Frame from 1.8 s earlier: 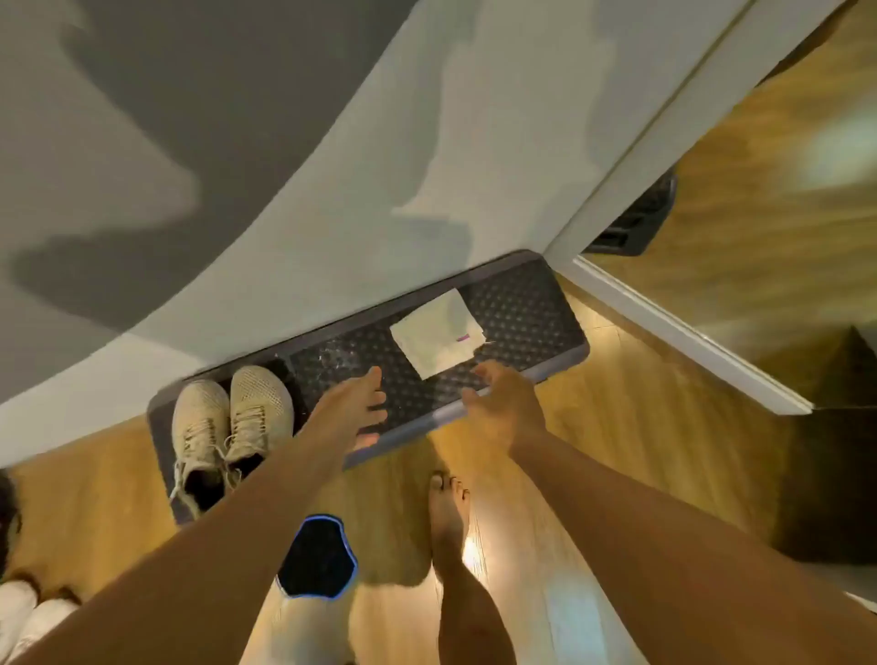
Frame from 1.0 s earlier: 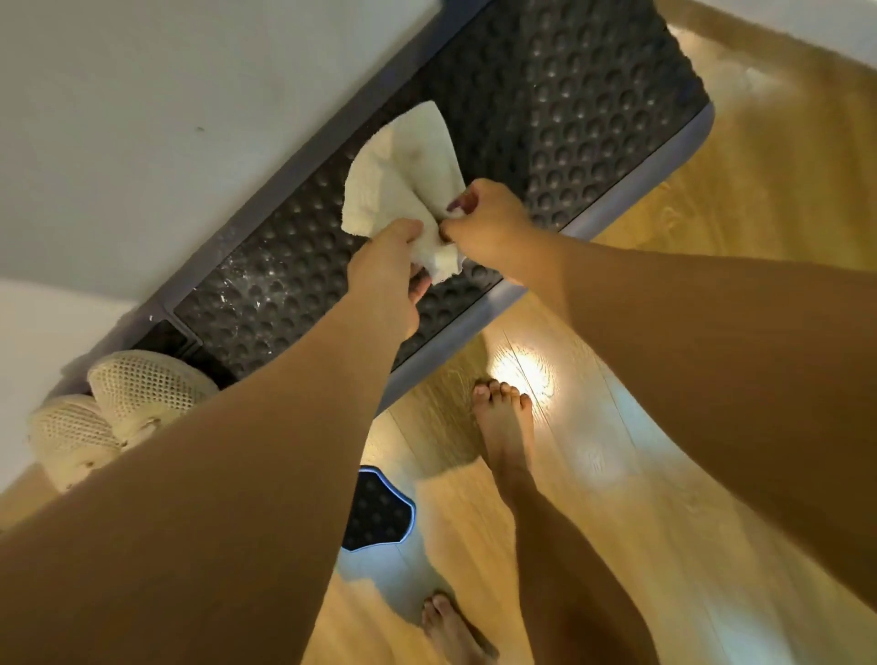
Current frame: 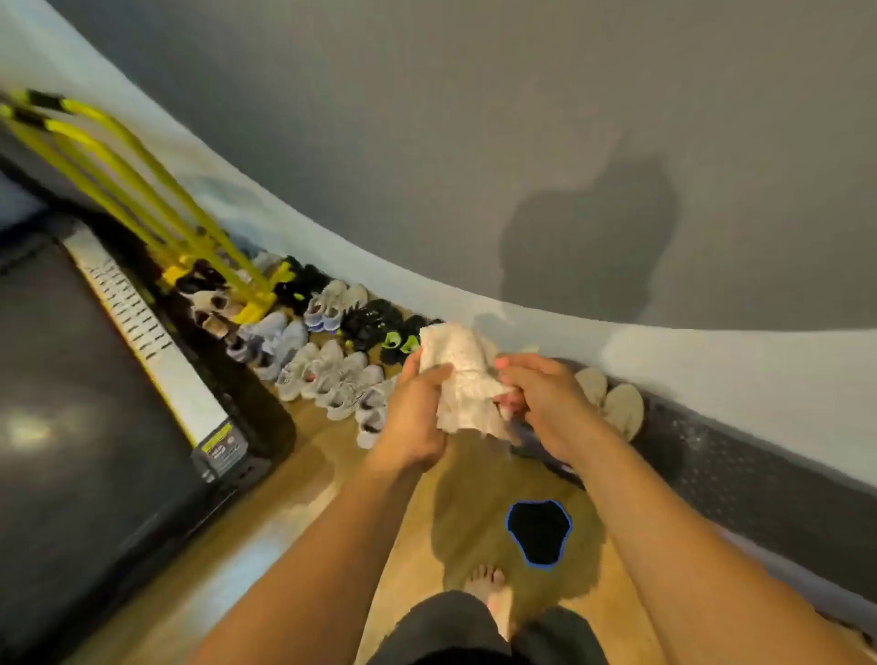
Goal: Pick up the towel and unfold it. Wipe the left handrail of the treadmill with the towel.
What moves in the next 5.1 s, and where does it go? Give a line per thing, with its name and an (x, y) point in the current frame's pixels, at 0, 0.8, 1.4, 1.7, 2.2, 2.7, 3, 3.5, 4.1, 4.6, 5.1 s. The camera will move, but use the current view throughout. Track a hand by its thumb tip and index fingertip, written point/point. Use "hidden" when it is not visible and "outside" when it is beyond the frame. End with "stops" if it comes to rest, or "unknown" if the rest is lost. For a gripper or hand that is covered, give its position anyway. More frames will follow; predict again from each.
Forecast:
small white towel: (463, 381) outside outside outside outside outside outside outside outside outside outside
left hand: (452, 374)/(448, 345) outside outside outside outside outside outside outside outside outside outside
right hand: (500, 377)/(490, 364) outside outside outside outside outside outside outside outside outside outside

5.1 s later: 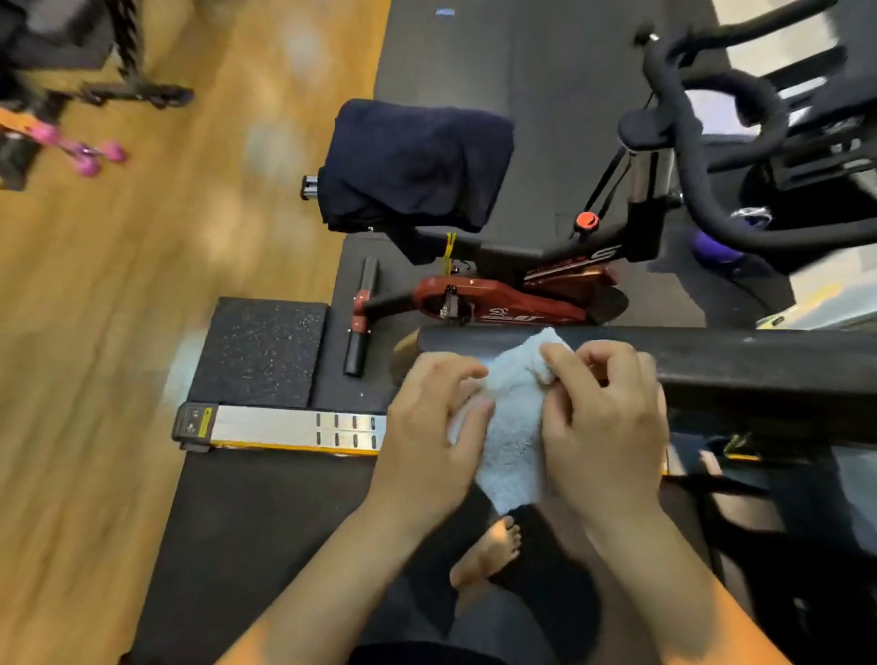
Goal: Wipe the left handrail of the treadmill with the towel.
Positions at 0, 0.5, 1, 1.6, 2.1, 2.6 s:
small white towel: (514, 418) (444, 384) (476, 381) (483, 374) (471, 362) (441, 360)
left hand: (483, 397)/(483, 372) (418, 363)/(429, 339) (437, 414)/(449, 368) (458, 386)/(474, 344) (454, 342)/(459, 352) (415, 370)/(428, 348)
right hand: (567, 380)/(554, 345) (470, 381)/(474, 353) (497, 400)/(499, 365) (483, 402)/(495, 363) (482, 382)/(492, 354) (449, 397)/(466, 360)

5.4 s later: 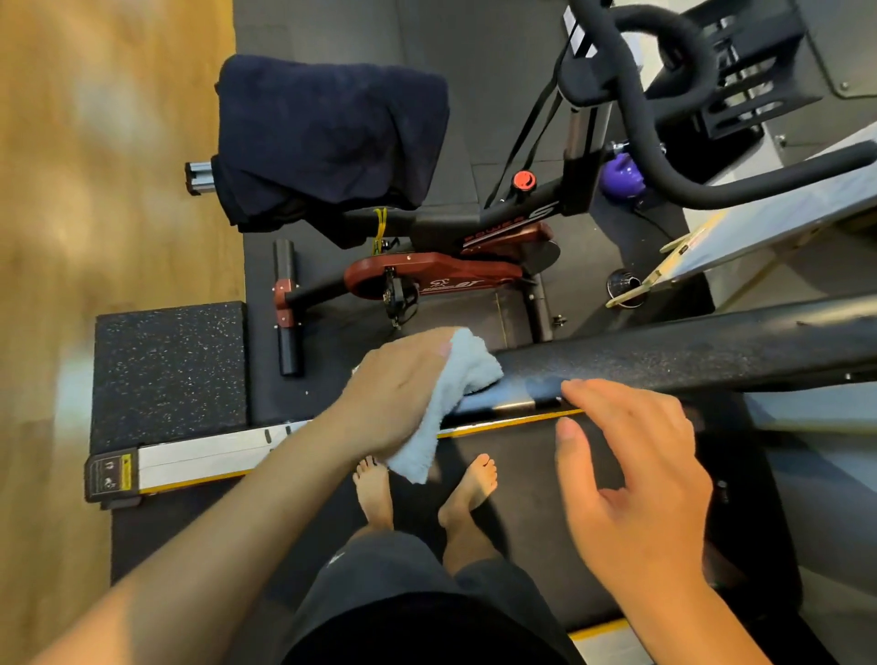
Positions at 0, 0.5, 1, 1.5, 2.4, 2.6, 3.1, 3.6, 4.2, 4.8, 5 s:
small white towel: (445, 391) (437, 412) (452, 390) (482, 396) (522, 436) (481, 436) (482, 435) (524, 413) (535, 410) (477, 416) (502, 407)
left hand: (450, 369)/(455, 362) (450, 398)/(447, 342) (458, 454)/(475, 408) (462, 417)/(500, 401) (468, 493)/(494, 464) (445, 490)/(464, 449) (431, 428)/(447, 415) (473, 429)/(505, 393) (497, 430)/(518, 400) (455, 433)/(465, 387) (490, 397)/(491, 361)
right hand: (570, 422)/(562, 387) (470, 438)/(480, 408) (496, 456)/(489, 405) (521, 435)/(519, 407) (547, 427)/(546, 436) (499, 435)/(495, 438) (507, 432)/(500, 444) (552, 424)/(544, 429) (551, 401)/(563, 402) (490, 419)/(497, 392) (542, 380)/(550, 352)

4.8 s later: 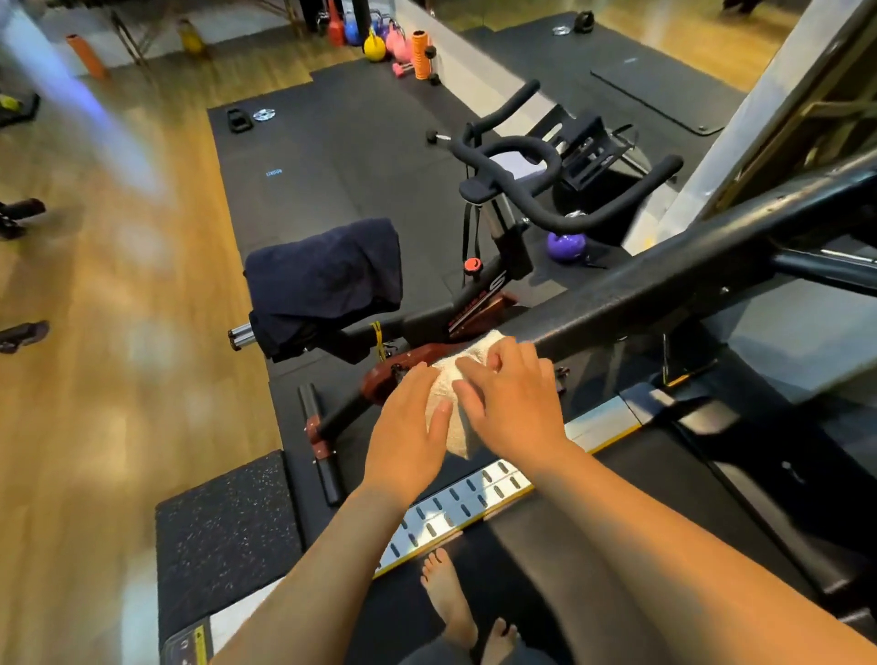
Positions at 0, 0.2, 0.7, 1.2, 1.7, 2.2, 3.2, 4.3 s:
small white towel: (458, 384) (474, 376) (425, 397) (439, 393) (447, 369) (461, 351) (424, 381) (495, 351)
left hand: (446, 397)/(444, 370) (458, 364)/(457, 350) (411, 348)/(425, 348) (428, 345)/(448, 345) (480, 330)/(501, 330) (488, 322)/(514, 315) (455, 334)/(473, 368) (505, 337)/(511, 310)
right hand: (464, 379)/(467, 366) (491, 347)/(493, 332) (437, 387)/(455, 354) (445, 377)/(455, 353) (445, 373)/(470, 355) (436, 356)/(473, 339) (415, 389)/(440, 359) (486, 358)/(516, 348)

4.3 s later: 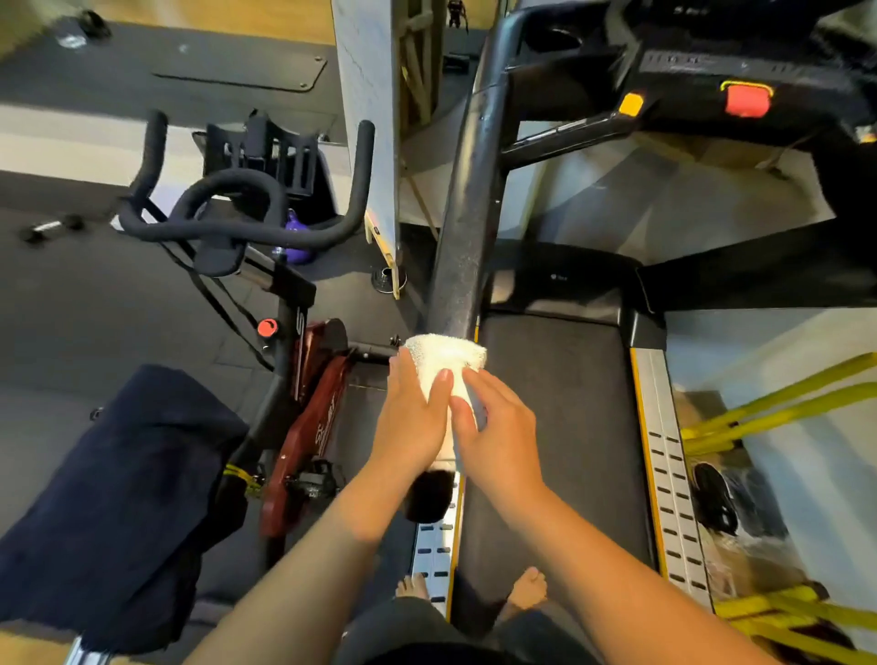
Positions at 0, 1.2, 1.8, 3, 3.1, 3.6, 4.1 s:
small white towel: (447, 384) (445, 378) (453, 368) (459, 299) (461, 304) (468, 307) (458, 318)
left hand: (445, 366)/(411, 340) (468, 413)/(441, 413) (469, 410)/(446, 379) (488, 358)/(466, 319) (478, 348)/(460, 313) (482, 376)/(450, 336) (462, 421)/(440, 359)
right hand: (456, 397)/(463, 365) (479, 408)/(445, 378) (495, 369)/(460, 345) (476, 305)/(460, 304) (474, 300)/(458, 301) (476, 287)/(454, 283) (457, 307)/(447, 305)

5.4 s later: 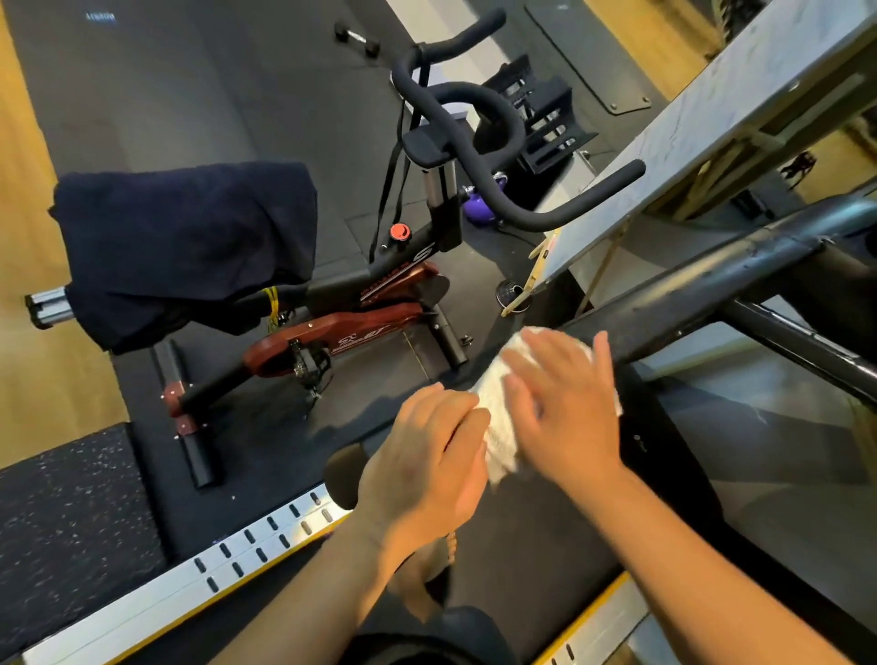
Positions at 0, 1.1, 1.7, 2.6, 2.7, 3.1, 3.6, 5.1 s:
small white towel: (518, 395) (502, 382) (488, 389) (517, 397) (538, 375) (522, 392) (527, 377) (579, 392)
left hand: (468, 444)/(480, 419) (490, 456)/(493, 403) (479, 430)/(469, 400) (465, 412)/(461, 382) (466, 424)/(468, 392) (461, 423)/(462, 394) (482, 430)/(478, 390) (589, 409)/(583, 338)
right hand: (517, 373)/(507, 352) (495, 387)/(485, 368) (483, 392)/(470, 372) (523, 422)/(511, 383) (554, 373)/(542, 352) (480, 331)/(493, 354) (553, 375)/(543, 355) (560, 402)/(598, 387)

